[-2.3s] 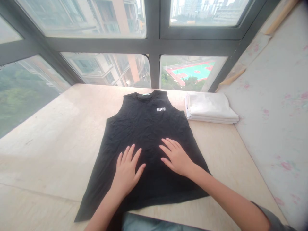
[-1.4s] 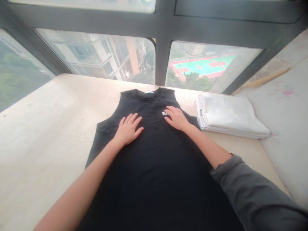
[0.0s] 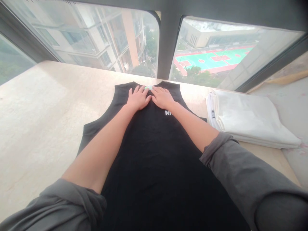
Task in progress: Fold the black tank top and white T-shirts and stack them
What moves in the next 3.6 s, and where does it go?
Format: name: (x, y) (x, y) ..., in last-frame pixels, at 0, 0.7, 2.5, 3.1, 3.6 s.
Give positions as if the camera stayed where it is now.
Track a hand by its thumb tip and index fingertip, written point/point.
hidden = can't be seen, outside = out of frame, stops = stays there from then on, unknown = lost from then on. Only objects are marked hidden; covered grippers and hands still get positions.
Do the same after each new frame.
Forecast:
black tank top: (152, 157) (152, 157) (145, 162) (138, 172) (138, 166)
left hand: (151, 96)/(149, 89) (146, 95)/(142, 86) outside outside outside
right hand: (151, 97)/(150, 91) (166, 93)/(169, 84) unknown

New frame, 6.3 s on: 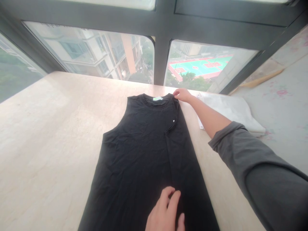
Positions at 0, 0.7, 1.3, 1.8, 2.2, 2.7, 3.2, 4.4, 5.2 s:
black tank top: (147, 164) (150, 165) (152, 166) (152, 180) (154, 187) (154, 186) (154, 185) (153, 188) (148, 191)
left hand: (172, 210)/(177, 187) (169, 130)/(167, 133) (169, 129)/(166, 132) (168, 129)/(166, 130) (169, 129)/(165, 129) (168, 137)/(166, 128) (166, 136)/(166, 128) (132, 167)/(127, 154) outside
right hand: (177, 98)/(173, 96) (175, 97)/(172, 97) (175, 101)/(175, 95) (186, 226)/(173, 202) outside outside outside outside (97, 141)/(107, 137)

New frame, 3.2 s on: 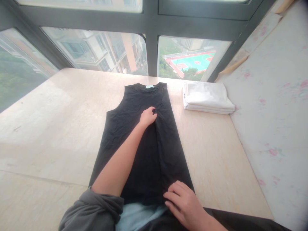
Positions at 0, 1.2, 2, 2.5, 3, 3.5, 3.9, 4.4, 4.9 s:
black tank top: (144, 148) (143, 148) (140, 151) (149, 149) (155, 145) (155, 145) (156, 139) (155, 131) (155, 131)
left hand: (155, 115)/(155, 110) (127, 132)/(124, 126) (94, 211)/(95, 211) (138, 217)/(146, 208) (148, 207)/(157, 204) (151, 208)/(158, 207) (153, 195)/(160, 185) (132, 176)/(138, 170) (124, 182)/(131, 176)
right hand: (169, 200)/(164, 199) (171, 175)/(165, 176) (102, 118)/(109, 116) (134, 105)/(132, 102) (148, 109)/(146, 107) (149, 111)/(148, 106) (146, 113)/(145, 107) (149, 107)/(148, 101) (149, 107)/(148, 101)

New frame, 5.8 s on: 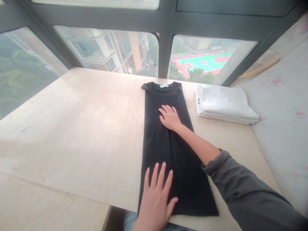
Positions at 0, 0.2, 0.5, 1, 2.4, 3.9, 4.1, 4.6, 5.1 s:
black tank top: (172, 149) (172, 149) (168, 141) (170, 134) (171, 150) (183, 181) (177, 152) (170, 140) (170, 140)
left hand: (174, 194)/(174, 171) (176, 193)/(172, 172) (167, 168)/(168, 152) (171, 168)/(168, 154) (162, 225)/(159, 199) unknown
right hand: (161, 116)/(159, 109) (158, 116)/(159, 111) (146, 95)/(142, 88) unknown

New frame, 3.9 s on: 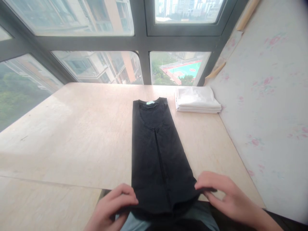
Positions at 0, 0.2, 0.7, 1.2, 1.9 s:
black tank top: (159, 157) (158, 141) (156, 135) (156, 136) (155, 133)
right hand: (206, 189)/(194, 187) (186, 138)/(181, 134) (175, 125)/(175, 122) (174, 123)/(173, 119) (162, 138)/(157, 131)

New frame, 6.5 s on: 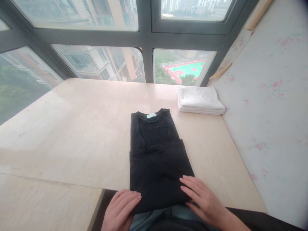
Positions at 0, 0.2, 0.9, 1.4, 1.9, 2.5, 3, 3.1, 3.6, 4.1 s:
black tank top: (158, 160) (159, 163) (155, 141) (155, 141) (155, 141) (156, 145) (172, 161) (173, 161) (171, 163) (171, 164)
left hand: (128, 205)/(140, 199) (127, 207)/(138, 200) (128, 127)/(126, 120) (132, 131)/(128, 123) (155, 139)/(151, 128) (152, 142)/(142, 132) (163, 155)/(157, 142) (158, 152)/(152, 141) (151, 154)/(147, 157) (151, 156)/(146, 151)
right hand: (191, 199)/(181, 189) (201, 194)/(188, 188) (175, 114)/(175, 107) (172, 122)/(171, 114) (158, 132)/(156, 124) (161, 136)/(162, 126) (181, 151)/(181, 140) (189, 150)/(190, 140) (193, 154)/(195, 153) (195, 151)/(195, 142)

